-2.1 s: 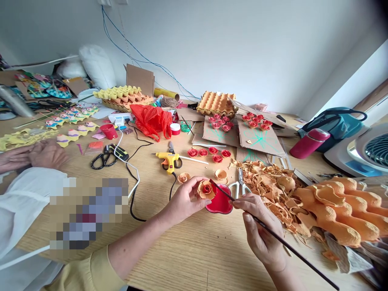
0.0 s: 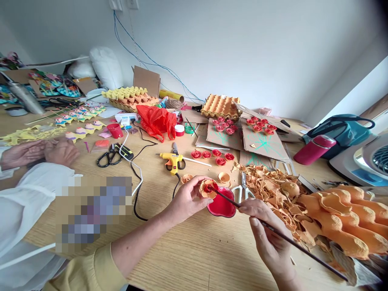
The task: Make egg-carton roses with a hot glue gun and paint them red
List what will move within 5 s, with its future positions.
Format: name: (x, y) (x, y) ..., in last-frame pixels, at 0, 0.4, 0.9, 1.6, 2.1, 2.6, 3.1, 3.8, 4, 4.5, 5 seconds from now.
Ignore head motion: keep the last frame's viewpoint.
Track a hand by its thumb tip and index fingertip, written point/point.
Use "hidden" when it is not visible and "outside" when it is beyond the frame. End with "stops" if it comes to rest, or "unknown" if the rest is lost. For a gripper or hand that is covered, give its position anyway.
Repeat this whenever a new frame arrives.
partly painted egg-carton rose: (209, 188) (205, 184) (205, 183) (203, 180) (204, 183) (204, 184) (207, 187) (208, 189) (208, 189) (208, 191) (204, 183)
long dark paintbrush: (274, 231) (252, 239) (253, 235) (271, 221) (270, 222) (276, 219) (292, 224) (271, 221) (270, 217) (284, 230) (245, 192)
left hand: (214, 201)/(211, 182) (211, 194)/(207, 178) (214, 195)/(207, 179) (209, 190)/(205, 178) (212, 194)/(203, 178) (212, 196)/(208, 176) (211, 198)/(211, 180) (207, 198)/(212, 181) (206, 199)/(212, 181) (207, 200)/(213, 183) (202, 193)/(206, 175)
right hand: (250, 218)/(241, 214) (242, 225)/(225, 218) (242, 225)/(230, 218) (252, 211)/(244, 207) (249, 210)/(241, 206) (254, 208)/(247, 199) (263, 212)/(254, 208) (241, 217)/(236, 220) (244, 215)/(239, 219) (261, 218)/(249, 214) (231, 198)/(229, 206)

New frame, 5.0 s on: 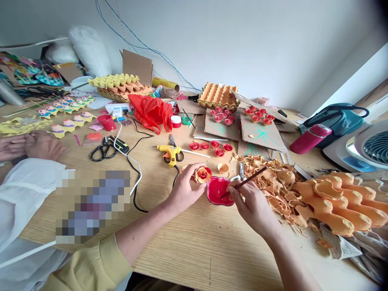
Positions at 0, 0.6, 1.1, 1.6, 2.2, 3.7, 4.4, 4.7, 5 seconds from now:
long dark paintbrush: (244, 182) (244, 178) (240, 181) (244, 180) (245, 180) (251, 178) (243, 180) (249, 180) (255, 181)

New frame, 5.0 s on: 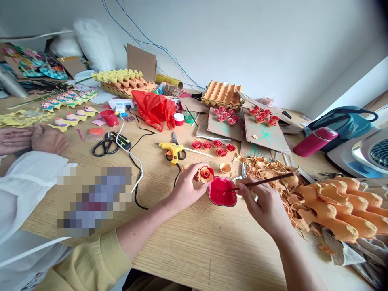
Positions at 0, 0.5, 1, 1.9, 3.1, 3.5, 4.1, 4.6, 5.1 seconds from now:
partly painted egg-carton rose: (206, 174) (207, 175) (207, 176) (211, 182) (212, 184) (212, 184) (211, 181) (212, 184) (213, 186)
long dark paintbrush: (259, 183) (264, 184) (269, 185) (280, 208) (272, 219) (272, 221) (272, 221) (284, 208) (285, 211)
left hand: (205, 183)/(209, 168) (207, 183)/(209, 168) (206, 184)/(211, 169) (211, 192)/(217, 175) (211, 191)/(219, 177) (210, 192)/(219, 177) (214, 191)/(217, 174) (214, 196)/(219, 178) (210, 192)/(222, 178)
right hand: (240, 186)/(237, 196) (246, 188)/(245, 200) (252, 190)/(250, 199) (260, 202)/(248, 199) (248, 209)/(239, 205) (245, 207)/(238, 203) (247, 206)/(239, 202) (258, 201)/(247, 198) (255, 199)/(246, 197)

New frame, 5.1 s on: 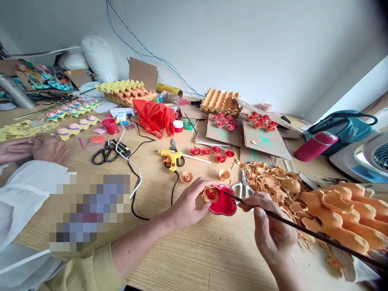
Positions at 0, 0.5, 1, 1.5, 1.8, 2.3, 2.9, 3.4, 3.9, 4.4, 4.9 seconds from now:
partly painted egg-carton rose: (211, 194) (210, 193) (211, 195) (211, 195) (209, 192) (208, 189) (209, 190) (210, 194) (210, 194) (208, 191) (206, 186)
long dark paintbrush: (285, 221) (280, 230) (277, 233) (275, 236) (278, 231) (280, 227) (284, 223) (257, 249) (264, 246) (274, 243) (255, 202)
left hand: (208, 201)/(220, 186) (207, 199)/(219, 186) (206, 201)/(219, 189) (207, 202)/(221, 188) (206, 199)/(219, 186) (204, 197)/(217, 183) (208, 198)/(213, 182) (211, 199)/(218, 184) (210, 198)/(217, 184) (207, 196)/(214, 182) (208, 194)/(210, 178)
right hand: (254, 208)/(245, 206) (252, 218)/(241, 214) (243, 218)/(235, 214) (241, 215)/(231, 210) (247, 217)/(238, 213) (247, 214)/(238, 211) (247, 210)/(244, 206) (227, 216)/(221, 214) (232, 216)/(226, 214) (241, 213)/(236, 213) (232, 204)/(232, 211)

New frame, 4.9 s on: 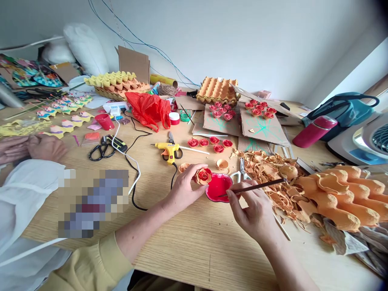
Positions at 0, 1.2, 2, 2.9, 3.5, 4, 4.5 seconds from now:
partly painted egg-carton rose: (204, 175) (207, 183) (206, 179) (207, 181) (209, 185) stops
long dark paintbrush: (252, 188) (257, 231) (248, 231) (281, 201) (280, 197) (279, 215) (282, 204)
left hand: (206, 183)/(208, 168) (206, 187)/(214, 174) (208, 187)/(210, 170) (212, 192)/(213, 173) (216, 198)/(221, 178) (214, 195)/(217, 176) (212, 195)/(217, 175)
right hand: (229, 191)/(229, 198) (227, 202)/(219, 202) (225, 205)/(217, 205) (245, 192)/(241, 189) (241, 189)/(238, 190) (238, 195)/(236, 194) (243, 192)/(240, 193)

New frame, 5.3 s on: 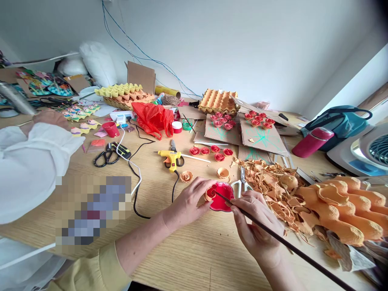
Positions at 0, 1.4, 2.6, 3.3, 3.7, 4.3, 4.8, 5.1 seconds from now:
partly painted egg-carton rose: (210, 193) (204, 181) (202, 180) (206, 190) (205, 188) (206, 190) (206, 188) (199, 179)
long dark paintbrush: (276, 235) (255, 191) (287, 208) (271, 223) (276, 217) (261, 219) (261, 220) (270, 196)
left hand: (210, 198)/(219, 182) (210, 191)/(205, 176) (210, 191)/(205, 175) (211, 197)/(212, 184) (211, 196)/(211, 183) (214, 199)/(211, 185) (213, 198)/(210, 183) (210, 188)/(202, 173)
right hand: (234, 207)/(230, 206) (236, 197)/(237, 205) (254, 195)/(246, 191) (237, 205)/(229, 202) (244, 205)/(236, 201) (239, 210)/(234, 206) (240, 211)/(234, 207) (262, 193)/(257, 189)

